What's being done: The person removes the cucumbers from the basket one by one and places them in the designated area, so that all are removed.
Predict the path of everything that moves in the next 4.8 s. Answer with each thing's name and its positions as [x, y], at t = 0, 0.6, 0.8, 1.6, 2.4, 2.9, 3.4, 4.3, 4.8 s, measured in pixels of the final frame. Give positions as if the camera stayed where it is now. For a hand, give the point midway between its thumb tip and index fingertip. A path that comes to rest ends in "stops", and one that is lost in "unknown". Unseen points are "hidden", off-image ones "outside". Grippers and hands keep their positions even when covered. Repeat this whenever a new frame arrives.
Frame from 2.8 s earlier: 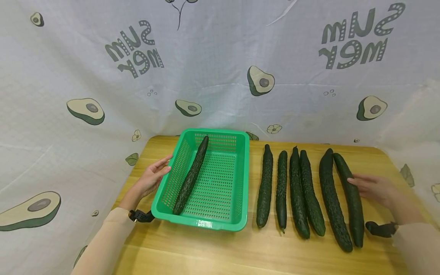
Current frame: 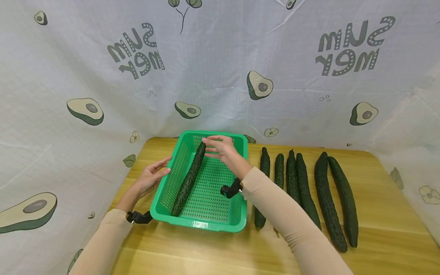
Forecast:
right hand: [214, 138] [206, 156] [205, 160] [203, 165] [204, 164] [203, 165] [204, 166] [203, 164] [201, 159]

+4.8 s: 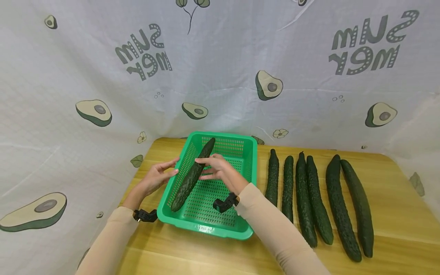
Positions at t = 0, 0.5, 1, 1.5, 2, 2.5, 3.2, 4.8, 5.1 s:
dark green cucumber: [193, 174] [188, 176] [195, 169] [218, 161] [262, 161] [307, 165] [349, 181] [383, 209] [380, 211]
right hand: [208, 160] [205, 160] [209, 152] [235, 142] [278, 142] [323, 147] [364, 163] [395, 191] [389, 194]

